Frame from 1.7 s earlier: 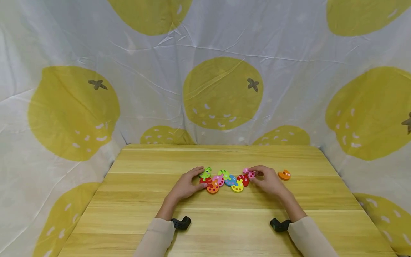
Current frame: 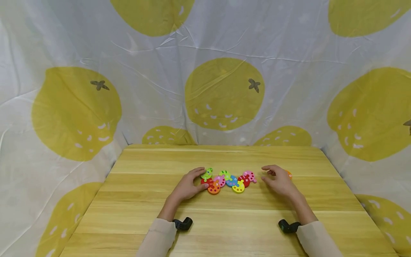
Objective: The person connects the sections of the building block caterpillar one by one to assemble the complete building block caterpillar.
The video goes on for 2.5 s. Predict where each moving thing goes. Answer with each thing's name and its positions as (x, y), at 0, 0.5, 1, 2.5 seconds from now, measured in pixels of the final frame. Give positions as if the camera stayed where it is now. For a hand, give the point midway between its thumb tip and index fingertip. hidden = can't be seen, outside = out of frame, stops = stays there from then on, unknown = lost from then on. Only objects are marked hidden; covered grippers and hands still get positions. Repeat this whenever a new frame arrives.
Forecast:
orange caterpillar tail block: (289, 175) (287, 175) (286, 176) (259, 178)
right hand: (259, 173) (279, 173) (282, 176) (255, 179)

